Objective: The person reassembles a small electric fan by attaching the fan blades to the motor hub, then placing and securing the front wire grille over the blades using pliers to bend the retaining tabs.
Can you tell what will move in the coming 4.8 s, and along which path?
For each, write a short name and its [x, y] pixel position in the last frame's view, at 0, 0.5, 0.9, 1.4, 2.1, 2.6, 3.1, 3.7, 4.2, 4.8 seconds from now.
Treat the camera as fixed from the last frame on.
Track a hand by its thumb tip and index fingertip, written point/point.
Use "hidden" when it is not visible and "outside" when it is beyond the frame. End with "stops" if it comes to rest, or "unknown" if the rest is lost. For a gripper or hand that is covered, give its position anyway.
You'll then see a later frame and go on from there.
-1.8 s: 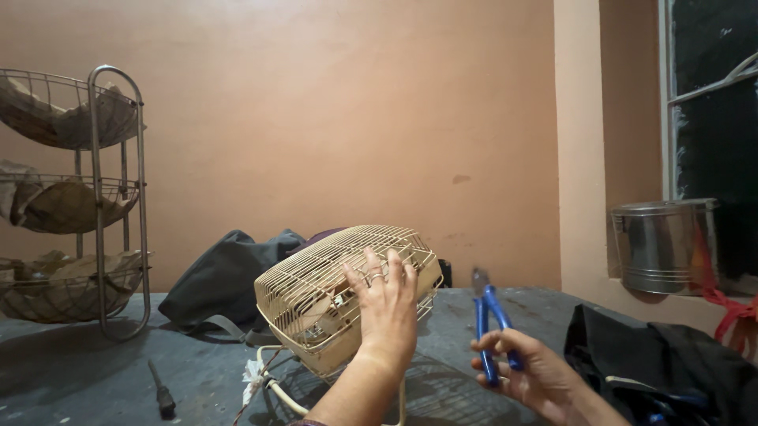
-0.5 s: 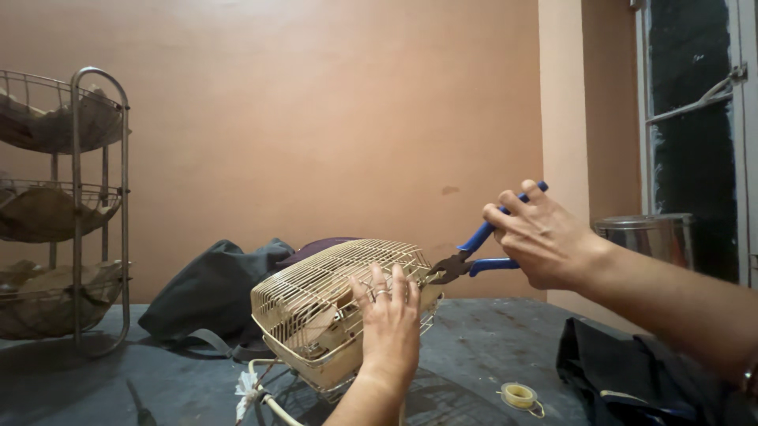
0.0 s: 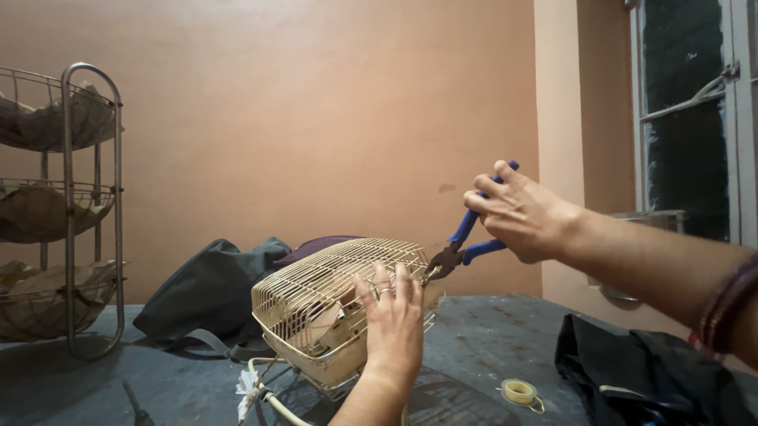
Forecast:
blue-handled pliers: [467, 240] [452, 230] [448, 228] [443, 229] [446, 240] [448, 241] [471, 266] [484, 301] [523, 325] [504, 323]
right hand: [516, 234]/[520, 220] [480, 209]/[488, 199] [469, 201]/[476, 193] [461, 204]/[463, 197] [464, 223]/[468, 206] [460, 228]/[452, 212] [485, 262]/[480, 244] [507, 307]/[502, 286] [548, 347]/[555, 303] [497, 327]/[505, 334]

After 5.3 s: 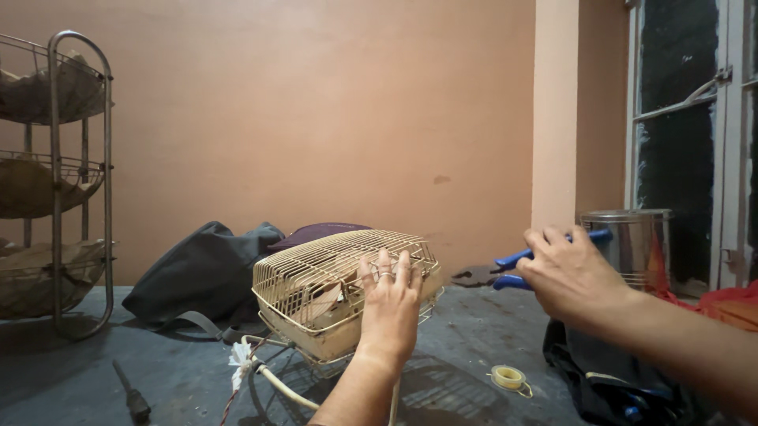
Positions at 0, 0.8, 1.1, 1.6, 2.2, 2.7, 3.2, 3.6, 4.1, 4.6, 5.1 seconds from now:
small beige fan with wire grille: [343, 295] [351, 298] [352, 299] [348, 296] [344, 297] [342, 297] [341, 299] [338, 300] [343, 300] [354, 304] [374, 326]
blue-handled pliers: [516, 269] [489, 261] [483, 262] [484, 266] [476, 269] [480, 286] [479, 301] [478, 309] [499, 315] [517, 329] [515, 324]
left hand: [403, 306]/[412, 262] [403, 315]/[419, 273] [402, 315]/[420, 273] [397, 313]/[416, 268] [390, 312]/[410, 267] [390, 310]/[411, 267] [388, 313]/[410, 269] [390, 314]/[408, 270] [393, 314]/[409, 272] [402, 325]/[421, 281] [417, 350]/[433, 310]
right hand: [541, 282]/[538, 273] [533, 274]/[514, 247] [520, 266]/[504, 246] [517, 269]/[500, 240] [500, 276]/[496, 251] [511, 295]/[522, 288] [502, 317]/[516, 317] [494, 324]/[510, 329] [517, 343]/[525, 339] [537, 364]/[545, 352] [534, 362]/[544, 348]

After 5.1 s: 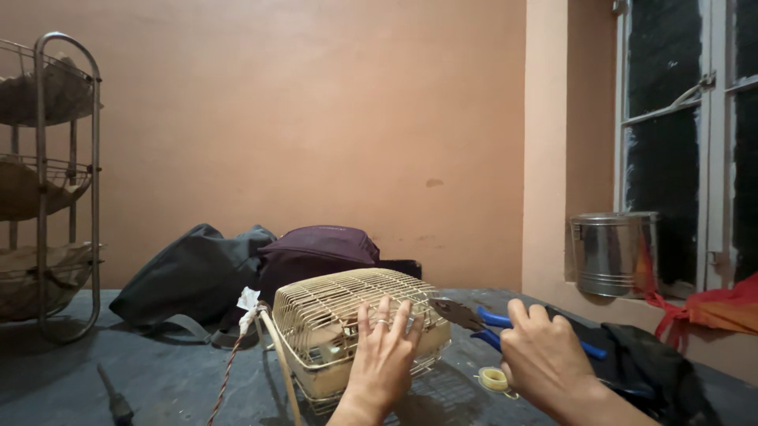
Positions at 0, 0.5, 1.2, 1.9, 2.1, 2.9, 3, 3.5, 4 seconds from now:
blue-handled pliers: [495, 328] [494, 333] [464, 343] [434, 344] [431, 347] [424, 343] [421, 341] [403, 347] [383, 335]
left hand: [401, 353]/[417, 314] [405, 379]/[413, 320] [334, 395]/[338, 314] [336, 384]/[341, 347] [336, 381]/[343, 348] [335, 380]/[344, 348] [335, 381]/[344, 347] [335, 379]/[343, 348] [332, 380]/[338, 352]
right hand: [512, 364]/[522, 351] [511, 369]/[524, 356] [491, 384]/[498, 364] [470, 377]/[468, 352] [473, 378]/[477, 353] [459, 380]/[475, 349] [456, 379]/[472, 349] [445, 378]/[454, 345] [434, 358]/[427, 322]

